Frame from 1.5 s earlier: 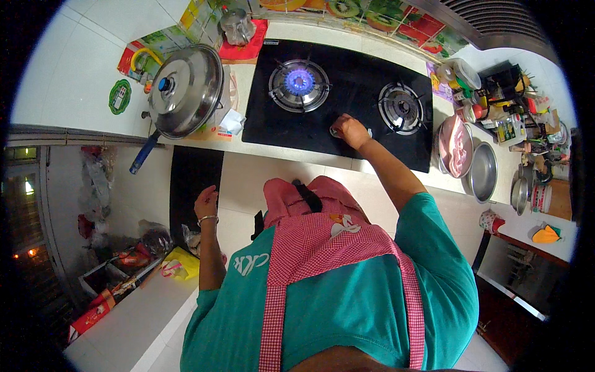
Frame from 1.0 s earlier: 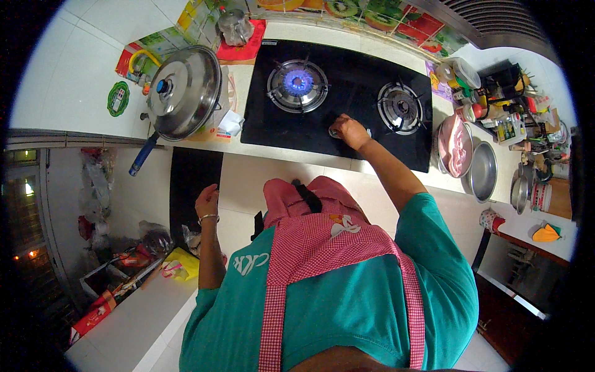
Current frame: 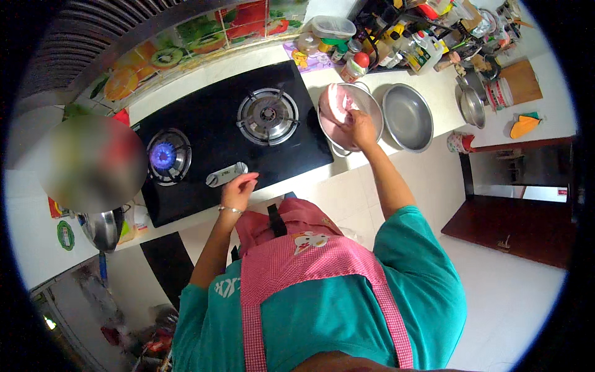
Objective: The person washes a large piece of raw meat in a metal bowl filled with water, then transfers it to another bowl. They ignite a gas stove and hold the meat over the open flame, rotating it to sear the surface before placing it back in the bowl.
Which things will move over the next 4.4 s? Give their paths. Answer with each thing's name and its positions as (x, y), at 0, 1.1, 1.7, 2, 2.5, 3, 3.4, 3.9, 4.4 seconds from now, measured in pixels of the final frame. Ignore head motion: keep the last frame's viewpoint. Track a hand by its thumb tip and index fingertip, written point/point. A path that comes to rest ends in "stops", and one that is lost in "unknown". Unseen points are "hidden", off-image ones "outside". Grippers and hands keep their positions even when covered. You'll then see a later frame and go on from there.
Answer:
long strip of raw pork belly: (338, 104) (394, 76) (244, 116) (197, 131) (175, 130) (175, 123) (175, 129) (174, 132) (166, 141)
left hand: (253, 182)/(255, 176) (360, 120)/(345, 88) (244, 187)/(239, 174) (188, 192)/(184, 189) (153, 168)/(150, 170) (152, 165)/(144, 168) (149, 168)/(141, 172) (144, 169)/(137, 173) (138, 173)/(129, 177)
right hand: (344, 126)/(349, 114) (431, 89)/(419, 67) (268, 90)/(261, 90) (212, 98)/(209, 103) (193, 91)/(189, 96) (192, 85)/(187, 90) (192, 86)/(187, 94) (190, 92)/(183, 101) (184, 100)/(179, 110)

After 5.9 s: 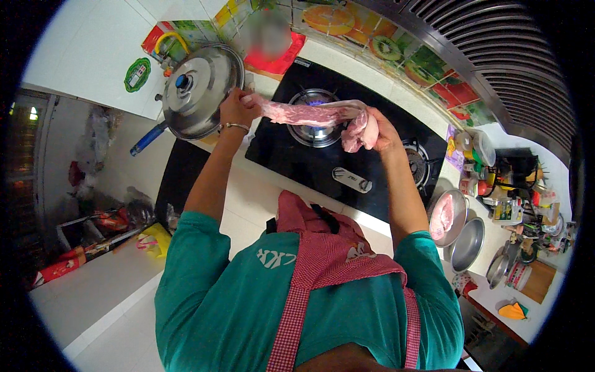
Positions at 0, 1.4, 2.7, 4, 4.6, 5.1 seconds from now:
long strip of raw pork belly: (321, 114) (360, 115) (371, 120) (328, 109) (320, 108) (315, 108)
left hand: (258, 106)/(245, 98) (300, 107)/(288, 98) (310, 113)/(300, 106) (270, 95)/(257, 92) (257, 89)/(246, 85) (254, 82)/(242, 81)
right hand: (368, 107)/(355, 108) (406, 116)/(397, 113) (423, 120)/(412, 117) (382, 110)/(373, 108) (376, 117)/(369, 111) (375, 117)/(372, 105)

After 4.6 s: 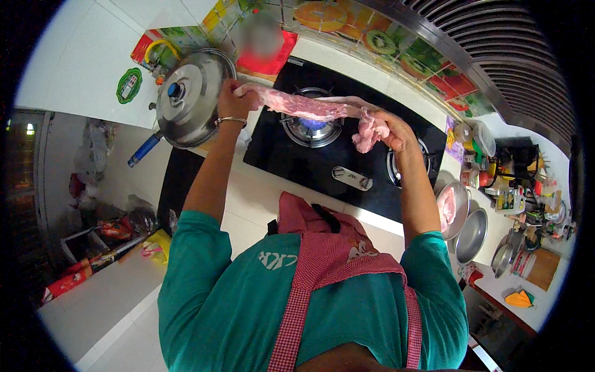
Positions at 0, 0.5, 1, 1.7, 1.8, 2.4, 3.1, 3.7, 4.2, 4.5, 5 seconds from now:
long strip of raw pork belly: (316, 108) (311, 109) (307, 110) (303, 107) (303, 107) (303, 110) (288, 108) (278, 107) (268, 104) (265, 103) (260, 101)
left hand: (251, 92)/(239, 89) (247, 86)/(235, 86) (244, 83)/(231, 83) (241, 86)/(227, 86) (241, 87)/(228, 88) (244, 86)/(231, 86) (225, 82)/(209, 83) (213, 77)/(198, 80) (204, 76)/(189, 76) (197, 74)/(182, 75) (193, 68)/(178, 69)
right hand: (374, 114)/(366, 108) (372, 114)/(369, 101) (374, 112)/(370, 104) (364, 119)/(368, 99) (365, 116)/(369, 98) (369, 112)/(367, 101) (354, 112)/(366, 98) (352, 112)/(362, 101) (343, 111)/(346, 108) (338, 112)/(342, 108) (334, 111)/(339, 108)

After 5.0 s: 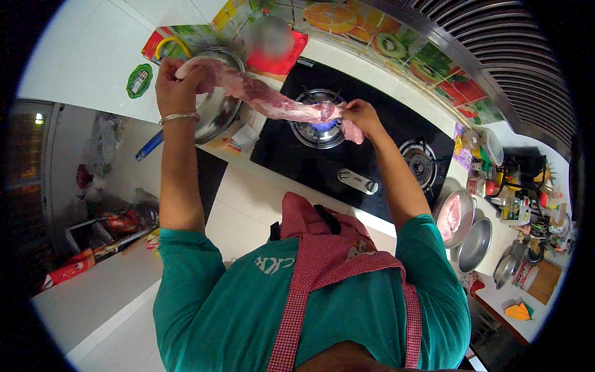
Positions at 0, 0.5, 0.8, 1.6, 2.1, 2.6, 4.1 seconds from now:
long strip of raw pork belly: (268, 100) (289, 100) (296, 101) (307, 104) (314, 107) (323, 110) (357, 115)
left hand: (201, 66)/(186, 67) (228, 67)/(211, 68) (236, 68)/(219, 68) (245, 71)/(229, 70) (248, 77)/(235, 76) (256, 81)/(241, 81) (287, 98)/(278, 96)
right hand: (342, 113)/(348, 110) (362, 111)/(370, 109) (369, 111)/(375, 111) (380, 110)/(386, 106) (390, 109)/(396, 106) (399, 109)/(403, 106) (436, 103)/(439, 98)

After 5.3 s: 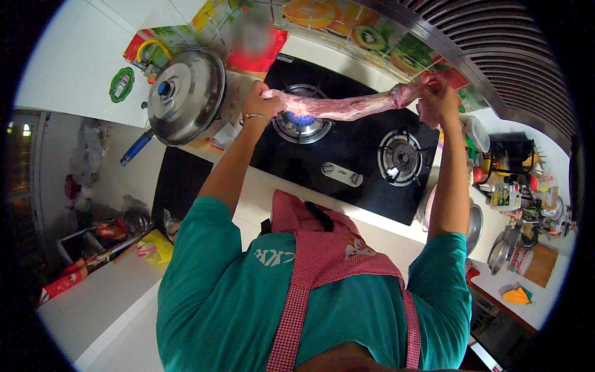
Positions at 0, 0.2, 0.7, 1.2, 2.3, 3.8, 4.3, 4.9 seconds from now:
long strip of raw pork belly: (349, 107) (337, 105) (307, 102) (293, 103) (274, 103) (275, 102) (298, 105) (321, 106)
left hand: (276, 97)/(269, 94) (262, 96)/(256, 93) (238, 91)/(228, 91) (226, 86)/(215, 84) (213, 75)/(200, 72) (213, 71)/(200, 68) (235, 73)/(225, 72) (251, 84)/(241, 82)
right hand: (422, 89)/(425, 83) (413, 87)/(415, 81) (385, 81)/(389, 77) (368, 85)/(371, 81) (348, 94)/(352, 91) (350, 96)/(357, 93) (370, 95)/(376, 91) (394, 90)/(398, 83)

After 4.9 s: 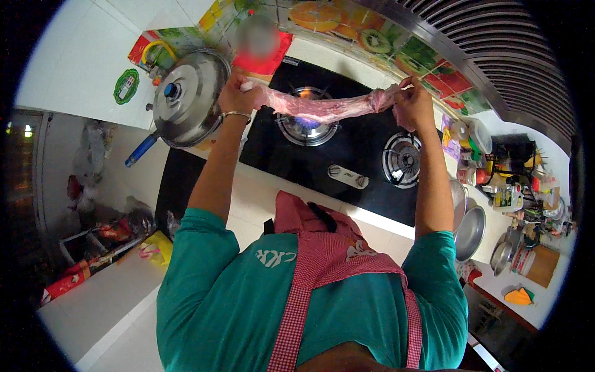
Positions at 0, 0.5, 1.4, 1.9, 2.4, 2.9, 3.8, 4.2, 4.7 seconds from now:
long strip of raw pork belly: (327, 109) (338, 110) (396, 108) (490, 169) (492, 240) (489, 288) (488, 284) (491, 276) (505, 291)
left hand: (257, 87)/(248, 85) (270, 98)/(260, 96) (327, 157)/(320, 139) (424, 116)/(437, 117) (477, 218)/(482, 222) (436, 282)/(458, 267) (452, 285)/(473, 266) (474, 278)/(473, 265) (492, 299)/(490, 286)
right hand: (399, 94)/(403, 86) (406, 91)/(411, 83) (473, 82)/(473, 69) (564, 191)/(570, 180) (555, 261)/(560, 255) (532, 304)/(538, 299) (524, 296)/(529, 291) (526, 291)/(532, 286) (530, 310)/(535, 304)

